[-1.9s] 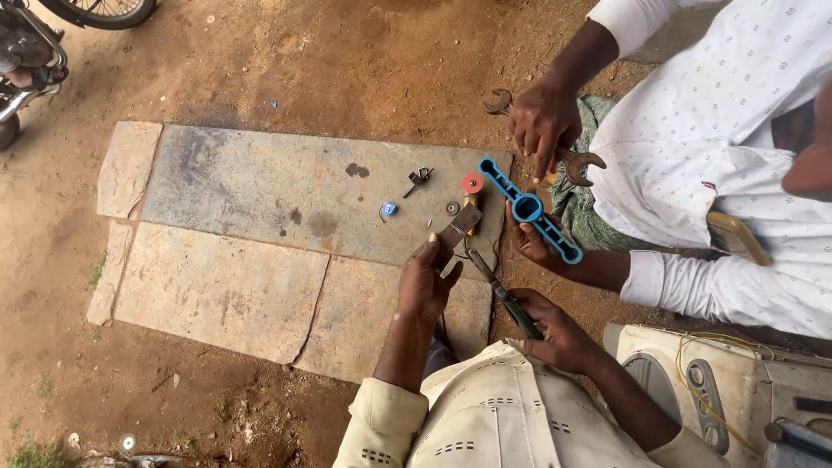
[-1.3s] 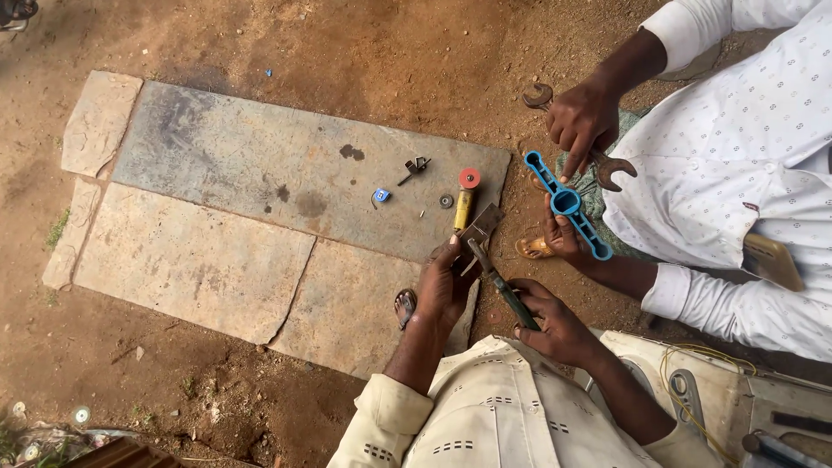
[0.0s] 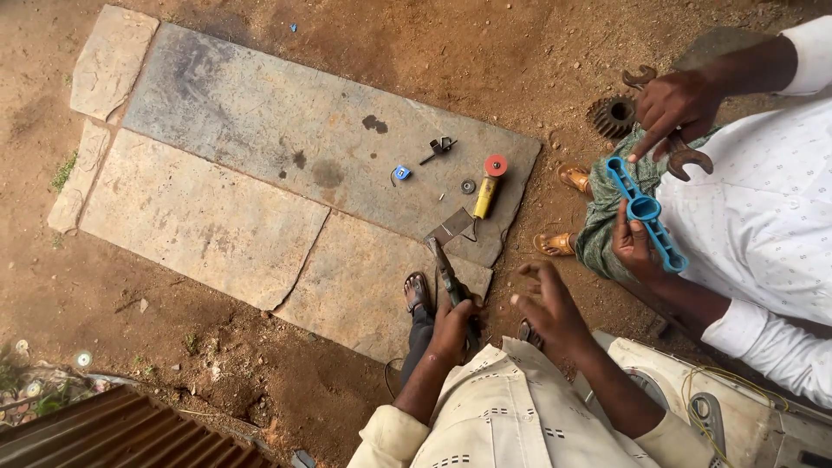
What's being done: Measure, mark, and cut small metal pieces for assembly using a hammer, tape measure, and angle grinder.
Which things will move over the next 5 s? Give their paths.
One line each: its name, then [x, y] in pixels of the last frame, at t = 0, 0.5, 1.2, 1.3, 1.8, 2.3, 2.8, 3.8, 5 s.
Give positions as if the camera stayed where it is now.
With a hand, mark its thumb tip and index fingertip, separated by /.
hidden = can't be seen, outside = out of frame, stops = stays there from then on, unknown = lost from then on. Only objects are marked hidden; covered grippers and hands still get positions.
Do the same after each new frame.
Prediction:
green-handled pliers: [451, 279] [418, 234] [386, 178] [386, 176] [368, 174] [399, 192] [464, 199] [472, 206] [472, 204]
yellow angle grinder with red disc: [487, 190] [487, 190] [487, 190] [487, 190] [487, 190] [489, 190] [489, 198] [490, 198] [501, 218]
flat rusty metal plate: [450, 227] [447, 191] [427, 146] [430, 144] [396, 156] [420, 179] [486, 184] [495, 189] [493, 201]
left hand: [473, 304]/[476, 298] [416, 267]/[418, 250] [373, 199]/[371, 193] [374, 195]/[370, 191] [357, 189]/[352, 187] [393, 200]/[392, 200] [464, 212]/[459, 207] [469, 222]/[473, 214] [465, 207]/[462, 200]
right hand: [510, 303]/[516, 269] [470, 184]/[463, 181] [446, 137]/[441, 138] [443, 137]/[438, 137] [457, 182]/[456, 186] [486, 217]/[501, 214] [483, 213]/[488, 214] [491, 217]/[489, 214] [497, 241]/[517, 232]

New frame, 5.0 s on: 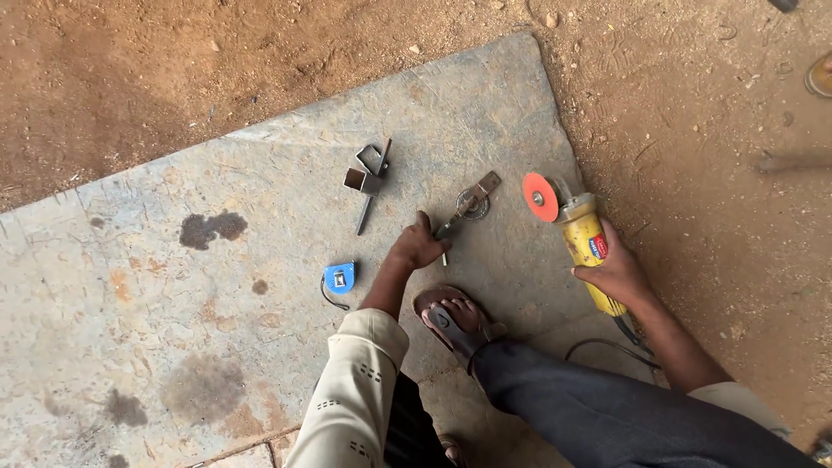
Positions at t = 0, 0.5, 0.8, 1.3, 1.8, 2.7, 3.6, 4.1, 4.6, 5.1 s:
yellow angle grinder with red disc: [586, 243] [570, 236] [565, 232] [562, 233] [558, 229] [554, 234] stops
left hand: [449, 242]/[426, 226] [439, 239]/[422, 241] [425, 239]/[417, 234] [425, 241]/[416, 233] [425, 241]/[418, 235] [427, 242]/[418, 234] [428, 238]/[419, 233] [429, 236]/[422, 230] stops
right hand: [573, 267]/[590, 217] [568, 263]/[576, 208] [566, 262]/[573, 205] [562, 263]/[568, 206] [559, 262]/[566, 205] [548, 263]/[565, 212] stops

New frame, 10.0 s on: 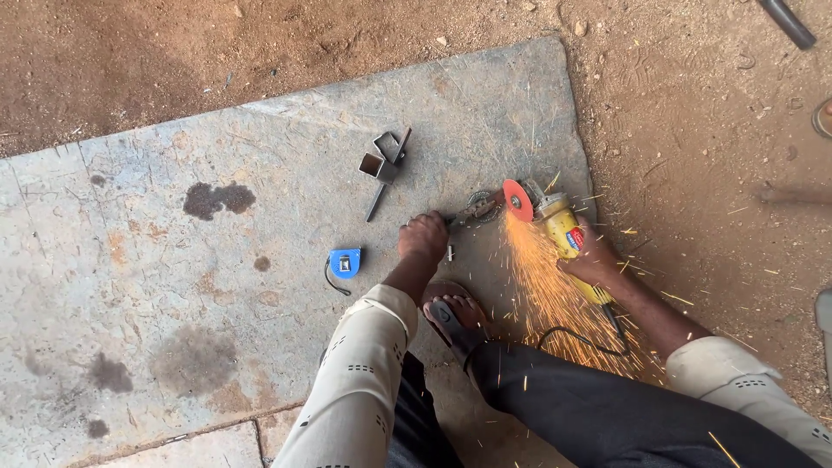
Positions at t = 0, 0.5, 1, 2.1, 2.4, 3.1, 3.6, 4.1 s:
green-handled pliers: [458, 220] [456, 218] [454, 219] [455, 221] [455, 221] [453, 231] [418, 244] [418, 244]
flat rusty metal plate: [497, 198] [495, 197] [492, 196] [491, 200] [492, 199] [468, 196] stops
left hand: [437, 237]/[429, 223] [437, 228]/[428, 220] [435, 226]/[426, 223] [433, 226]/[423, 224] [433, 227]/[423, 223] [439, 255]/[431, 249] [551, 293]/[554, 266] [465, 204]/[453, 186]
right hand: [556, 265]/[574, 215] [555, 264]/[578, 213] [554, 265]/[572, 216] [553, 262]/[570, 211] [554, 263]/[566, 215] [557, 248]/[565, 224] [553, 240]/[542, 232] [555, 264]/[567, 232]

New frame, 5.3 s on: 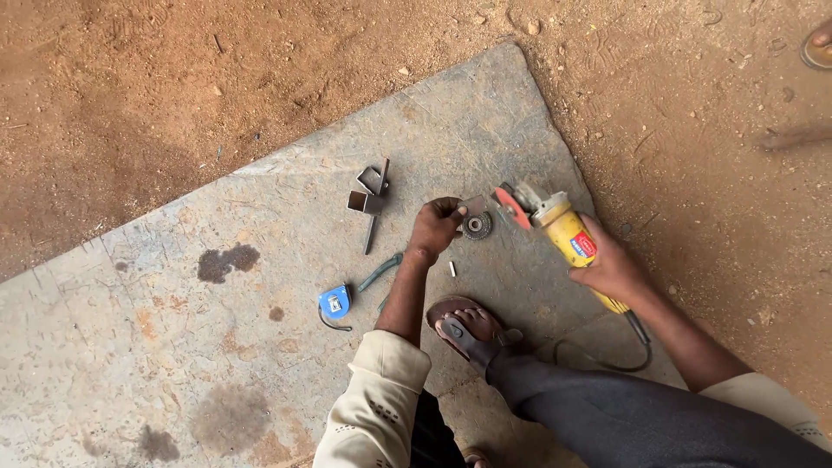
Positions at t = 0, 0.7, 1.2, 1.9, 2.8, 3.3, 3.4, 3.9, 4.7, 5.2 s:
yellow angle grinder with red disc: [569, 238] [595, 245] [622, 253] [581, 255] [559, 285] [549, 253] [544, 250] [540, 262] [537, 259] [534, 245]
flat rusty metal plate: [473, 205] [462, 205] [427, 240] stops
small square metal offcut: [507, 190] [507, 190] [496, 200] [480, 213] [431, 204] [344, 230] [328, 230] [326, 228] [339, 235] [345, 242]
square steel tube with rod attached: [364, 203] [364, 203] [364, 203] [364, 203] [364, 203] [364, 203] [364, 203] [344, 230] [347, 234] [344, 238]
left hand: [465, 207]/[466, 210] [456, 207]/[455, 213] [502, 186]/[503, 172] [478, 208]/[477, 206] [419, 204]/[417, 200] [331, 232]/[329, 229] [318, 231]/[317, 228] [320, 227]/[312, 220] [331, 230]/[330, 228] [341, 244]/[331, 244]
right hand: [574, 271]/[581, 211] [587, 274]/[589, 230] [606, 284]/[612, 244] [568, 292]/[576, 233] [558, 307]/[548, 265] [551, 258]/[553, 243] [542, 258]/[559, 238] [524, 281]/[553, 258] [525, 281]/[554, 257] [474, 260]/[473, 252]

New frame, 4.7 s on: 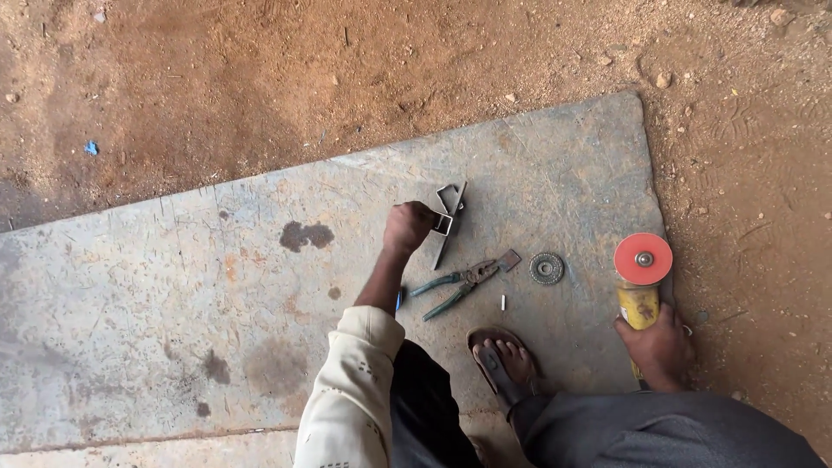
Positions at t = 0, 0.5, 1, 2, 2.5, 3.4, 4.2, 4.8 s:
flat rusty metal plate: [510, 260] [510, 260] [512, 255] [465, 228] [499, 231] [459, 230] [447, 236] [429, 239]
small square metal offcut: [435, 220] [440, 228] [444, 230] [453, 236] hidden hidden hidden hidden
square steel tube with rod attached: [445, 224] [443, 228] [445, 229] [455, 237] [455, 238] [447, 233] [445, 240] [437, 244]
left hand: [430, 213]/[429, 211] [435, 229]/[426, 226] [438, 228]/[430, 226] [446, 234]/[446, 226] [451, 243]/[426, 226] [434, 250]/[435, 234] [441, 244]/[412, 215] [424, 245]/[414, 229]
right hand: [616, 320]/[658, 306] [565, 284]/[567, 275] [536, 269]/[524, 250] [467, 240]/[478, 233] [495, 240]/[500, 236] [470, 251]/[468, 243] [456, 243]/[458, 235] [439, 247]/[440, 242]

